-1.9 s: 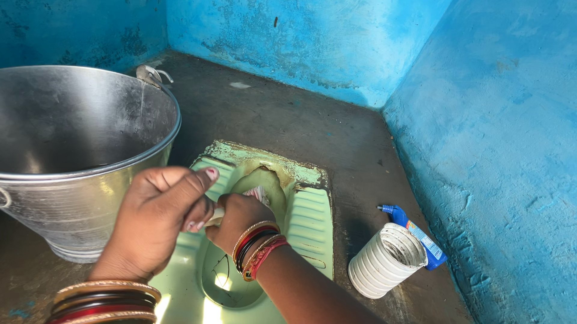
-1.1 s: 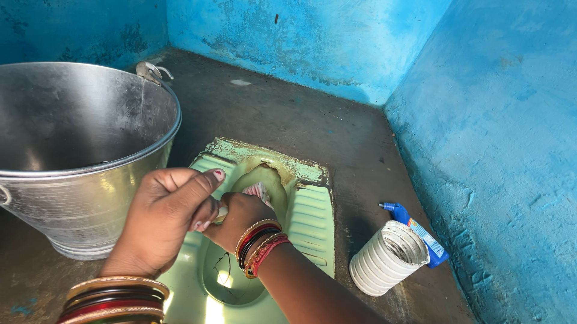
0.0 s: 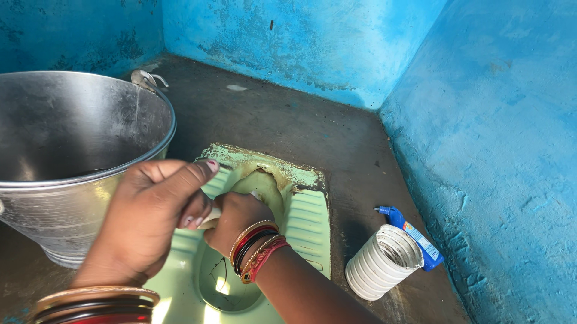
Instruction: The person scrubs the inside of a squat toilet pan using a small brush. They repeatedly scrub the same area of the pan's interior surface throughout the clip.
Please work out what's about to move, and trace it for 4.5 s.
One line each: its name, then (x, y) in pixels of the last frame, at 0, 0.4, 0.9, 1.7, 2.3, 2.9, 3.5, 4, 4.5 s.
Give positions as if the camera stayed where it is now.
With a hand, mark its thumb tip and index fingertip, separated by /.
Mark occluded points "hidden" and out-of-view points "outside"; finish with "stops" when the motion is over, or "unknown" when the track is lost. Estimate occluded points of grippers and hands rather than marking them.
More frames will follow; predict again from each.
toilet brush with white handle: (213, 216) (218, 219) (208, 214) (211, 221) (202, 213) (201, 213) (208, 214) (216, 218) (211, 216)
left hand: (206, 166)/(197, 206) (215, 175)/(200, 217) (199, 163)/(188, 202) (201, 184)/(186, 224) (186, 161)/(170, 206) (187, 155)/(174, 199) (197, 163)/(186, 200) (210, 174)/(199, 211) (206, 171)/(193, 211)
right hand: (211, 233)/(217, 216) (208, 236)/(221, 222) (206, 233)/(213, 217) (207, 237)/(212, 218) (195, 233)/(209, 219) (194, 234)/(212, 222) (198, 232)/(216, 215) stops

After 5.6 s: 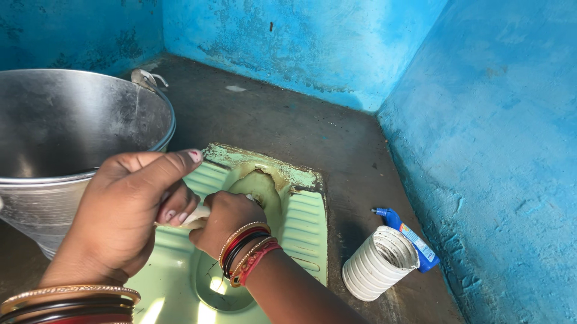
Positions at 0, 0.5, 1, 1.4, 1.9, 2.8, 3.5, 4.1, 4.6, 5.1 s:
left hand: (190, 156)/(177, 199) (204, 167)/(194, 205) (201, 168)/(189, 206) (190, 155)/(176, 196) (201, 168)/(189, 208) (177, 154)/(162, 199) (184, 152)/(167, 197) (189, 165)/(172, 209) (205, 179)/(189, 220) (178, 155)/(163, 198)

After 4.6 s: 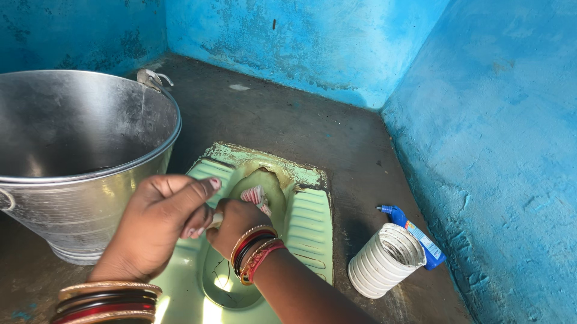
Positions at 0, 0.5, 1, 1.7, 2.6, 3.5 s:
toilet brush with white handle: (216, 219) (198, 214) (188, 213) (192, 214) (209, 214) (221, 216)
left hand: (212, 180)/(196, 220) (185, 156)/(170, 199) (166, 149)/(151, 196) (175, 149)/(161, 197) (203, 163)/(191, 204) (224, 172)/(209, 212)
right hand: (211, 231)/(216, 221) (197, 231)/(206, 219) (192, 233)/(201, 223) (194, 234)/(204, 224) (205, 231)/(214, 218) (213, 229)/(220, 216)

